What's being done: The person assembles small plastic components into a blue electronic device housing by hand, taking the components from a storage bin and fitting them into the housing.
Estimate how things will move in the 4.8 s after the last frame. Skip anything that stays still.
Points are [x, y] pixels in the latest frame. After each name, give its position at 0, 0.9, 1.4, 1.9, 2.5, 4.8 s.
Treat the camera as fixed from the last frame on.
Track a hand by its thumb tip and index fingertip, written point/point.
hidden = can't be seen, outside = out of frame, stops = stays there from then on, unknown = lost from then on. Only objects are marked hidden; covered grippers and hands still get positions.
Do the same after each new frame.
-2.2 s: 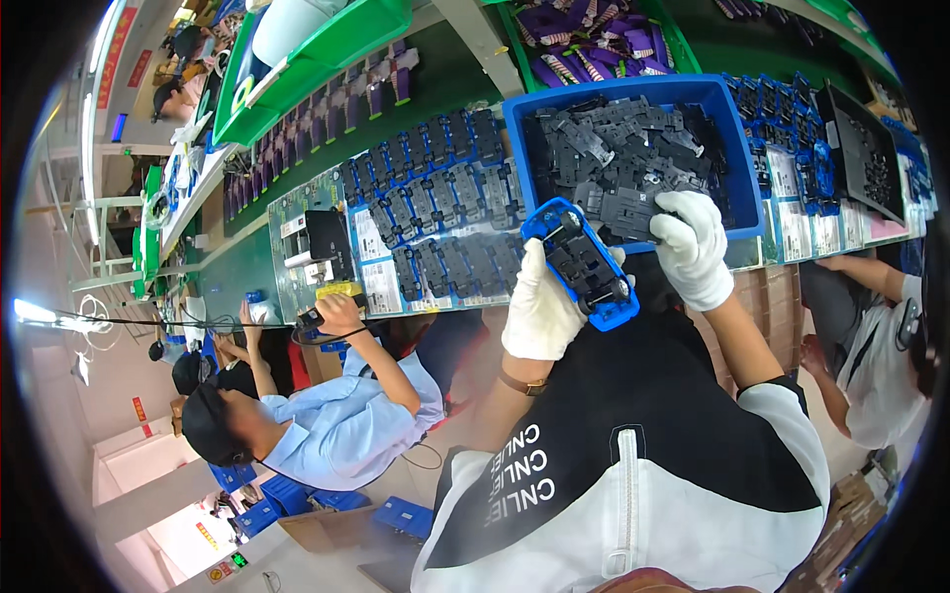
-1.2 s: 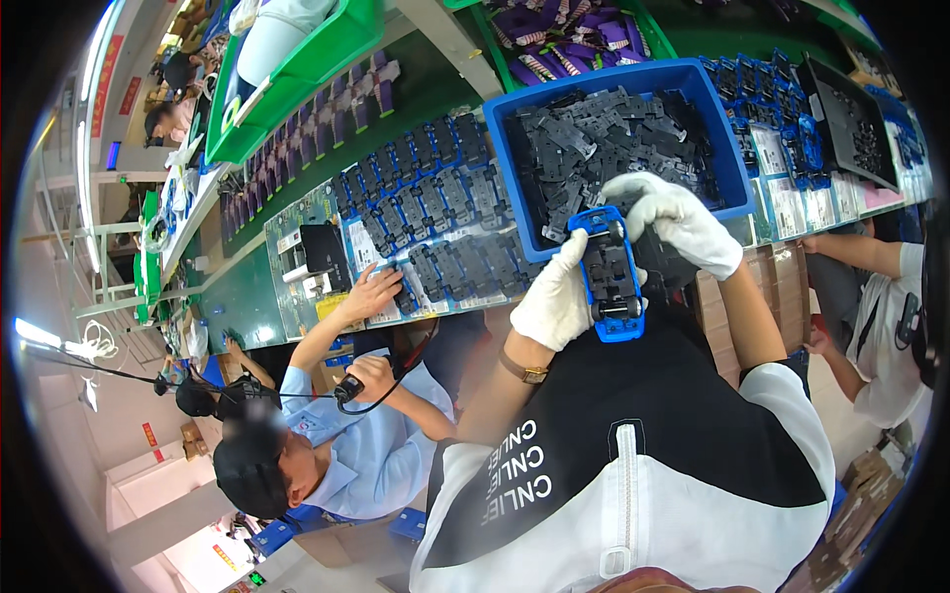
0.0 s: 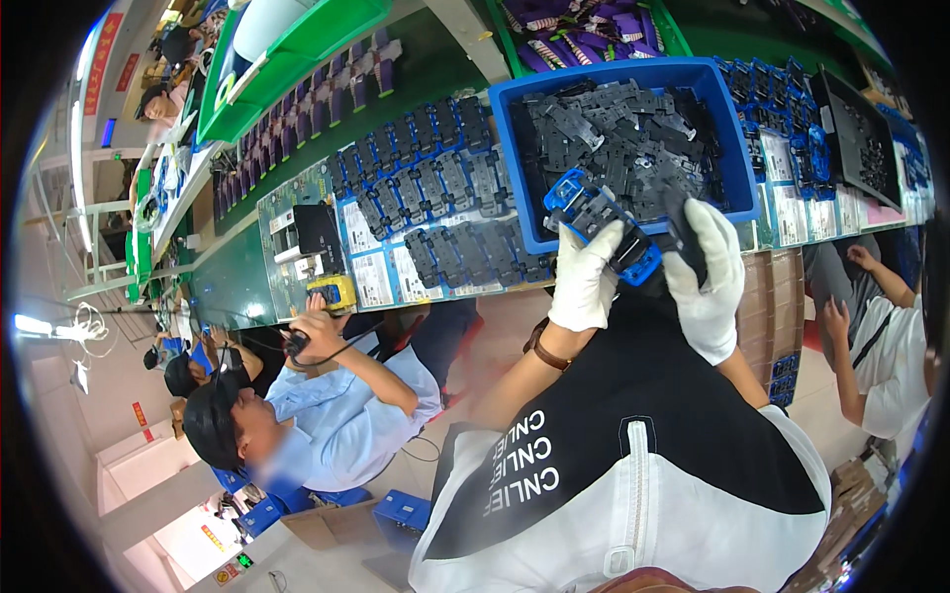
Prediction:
blue plastic housing: [601, 225] [599, 225] [595, 222] [598, 230] [582, 243] hidden
dark gray base plate: [681, 233] [601, 222] [592, 216] [598, 230] [583, 244] hidden
left hand: [616, 227]/[594, 192] [544, 231]/[599, 195] [590, 219]/[584, 197] [581, 219]/[574, 192] [549, 211]/[564, 199] [672, 205]/[665, 176]
right hand: [668, 258]/[695, 208] [625, 263]/[623, 220] [618, 258]/[616, 218] [638, 260]/[629, 227] [617, 271]/[617, 235] [766, 203]/[759, 185]

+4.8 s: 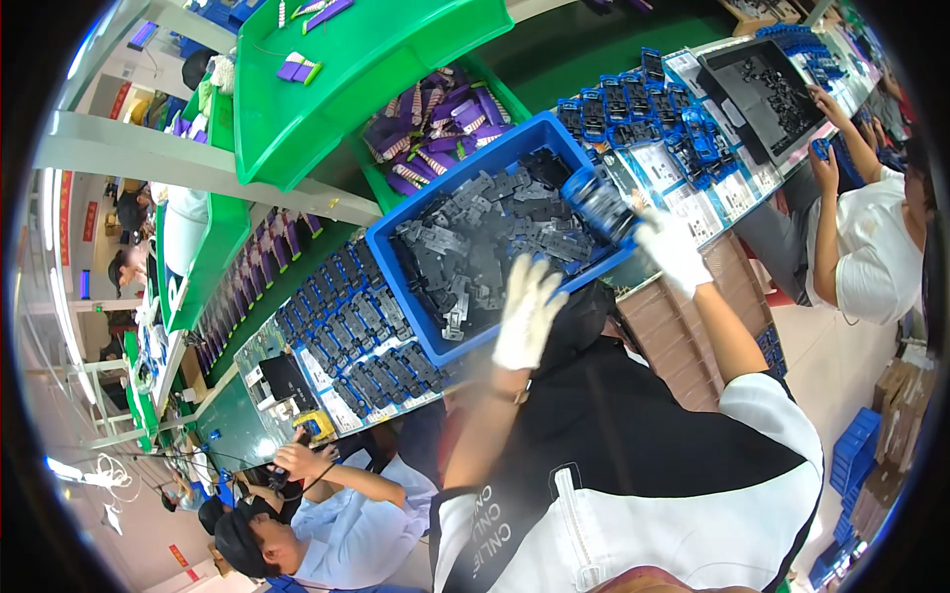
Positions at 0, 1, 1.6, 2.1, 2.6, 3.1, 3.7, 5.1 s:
blue plastic housing: [601, 206] [488, 342] [484, 357] [460, 375] [441, 385] [437, 370] [430, 362] [427, 374]
dark gray base plate: hidden hidden [545, 209] [500, 278] [496, 365] [447, 373] [426, 358] [427, 375]
left hand: [526, 290]/[523, 260] [461, 342]/[478, 320] [463, 348]/[476, 330] [450, 361]/[466, 325] [437, 367]/[452, 345] [403, 363]/[431, 325] [438, 355]/[443, 327] [437, 361]/[425, 341]
right hand: [642, 232]/[633, 215] [705, 180]/[717, 153] [564, 215]/[568, 202] [535, 275]/[520, 265] [498, 334]/[479, 334] [483, 373]/[469, 342] [476, 374]/[448, 353] [471, 369]/[470, 340]

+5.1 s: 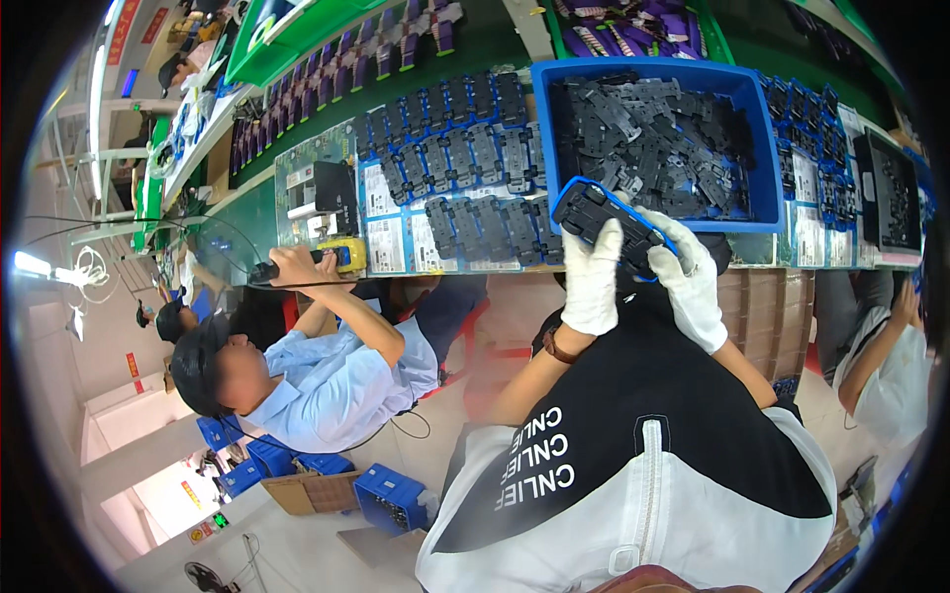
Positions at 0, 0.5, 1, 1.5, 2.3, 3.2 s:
blue plastic housing: [613, 230] [409, 229] [414, 228] [415, 237] [426, 229] [426, 229]
dark gray base plate: [612, 231] [409, 229] [414, 228] [415, 237] [426, 229] [426, 229]
blue plastic housing: hidden hidden [842, 202] [819, 204] [643, 202] [661, 237]
left hand: [612, 223]/[598, 195] [403, 229]/[391, 224] [401, 226]/[398, 225] [403, 231]/[396, 226] [563, 206]/[603, 177] [577, 206]/[637, 186]
right hand: [655, 250]/[647, 221] [692, 223]/[689, 200] [790, 242]/[785, 237] [810, 224]/[808, 227] [688, 204]/[688, 228] [745, 171]/[740, 162]

